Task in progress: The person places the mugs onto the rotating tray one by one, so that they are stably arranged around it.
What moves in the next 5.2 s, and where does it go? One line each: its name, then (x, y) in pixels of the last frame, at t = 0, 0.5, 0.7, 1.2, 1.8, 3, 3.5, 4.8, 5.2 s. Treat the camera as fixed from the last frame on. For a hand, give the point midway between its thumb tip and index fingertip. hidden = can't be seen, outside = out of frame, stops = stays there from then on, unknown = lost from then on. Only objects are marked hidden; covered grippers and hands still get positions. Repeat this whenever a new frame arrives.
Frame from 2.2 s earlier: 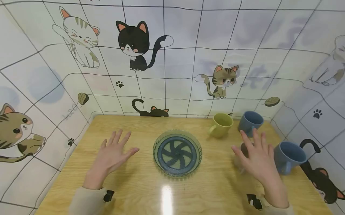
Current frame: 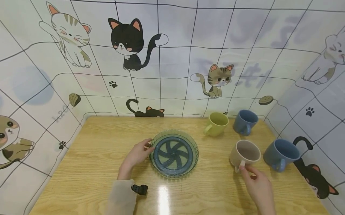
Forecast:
beige mug: (245, 155) (245, 154) (244, 153) (243, 152) (235, 152) (206, 131) (191, 131) (177, 131) (175, 132)
right hand: (246, 167) (242, 167) (244, 168) (250, 169) (249, 165) (220, 141) (205, 137) (191, 134) (190, 134)

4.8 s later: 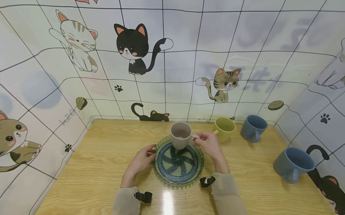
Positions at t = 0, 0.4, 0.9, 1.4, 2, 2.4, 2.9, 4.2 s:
beige mug: (181, 136) (179, 137) (179, 137) (178, 138) (175, 141) stops
right hand: (196, 139) (195, 139) (194, 139) (194, 140) (194, 138) (198, 138) (208, 137) (212, 137)

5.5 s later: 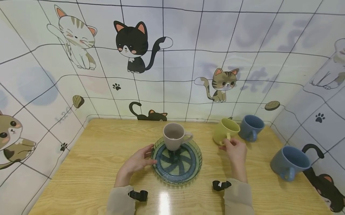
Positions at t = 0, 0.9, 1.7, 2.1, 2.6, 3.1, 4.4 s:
yellow-green mug: (226, 132) (220, 134) (208, 137) (197, 139) (192, 140) (189, 140) (188, 140)
right hand: (226, 141) (225, 147) (217, 152) (207, 153) (202, 154) (200, 153) (201, 149)

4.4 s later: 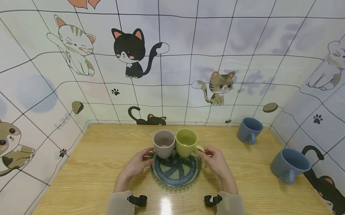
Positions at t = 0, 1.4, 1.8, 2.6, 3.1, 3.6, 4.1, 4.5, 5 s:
right hand: (200, 152) (221, 141) (231, 140) (252, 137) (256, 136) (251, 139) stops

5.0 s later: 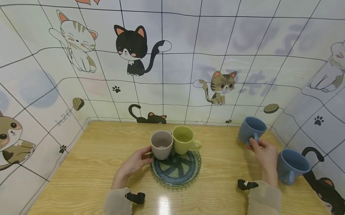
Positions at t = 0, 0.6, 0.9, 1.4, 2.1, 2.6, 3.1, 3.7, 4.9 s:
blue mug: (252, 131) (245, 137) (238, 139) (225, 137) (207, 143) (198, 145) (196, 148) (193, 148) (191, 146)
left hand: (155, 153) (155, 154) (155, 154) (154, 155) (153, 155) (155, 160) (156, 162) (156, 163) (157, 159)
right hand: (253, 139) (246, 149) (241, 151) (228, 154) (211, 162) (201, 164) (201, 165) (201, 165) (203, 161)

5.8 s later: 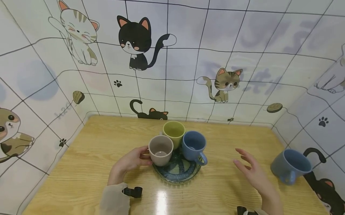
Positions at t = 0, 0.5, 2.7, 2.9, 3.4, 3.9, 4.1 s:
blue mug: (291, 166) (291, 166) (292, 168) (292, 167) (288, 161) (268, 148) (263, 146)
right hand: (238, 153) (290, 159) (285, 176) (284, 176) (282, 168) (266, 157) (261, 155)

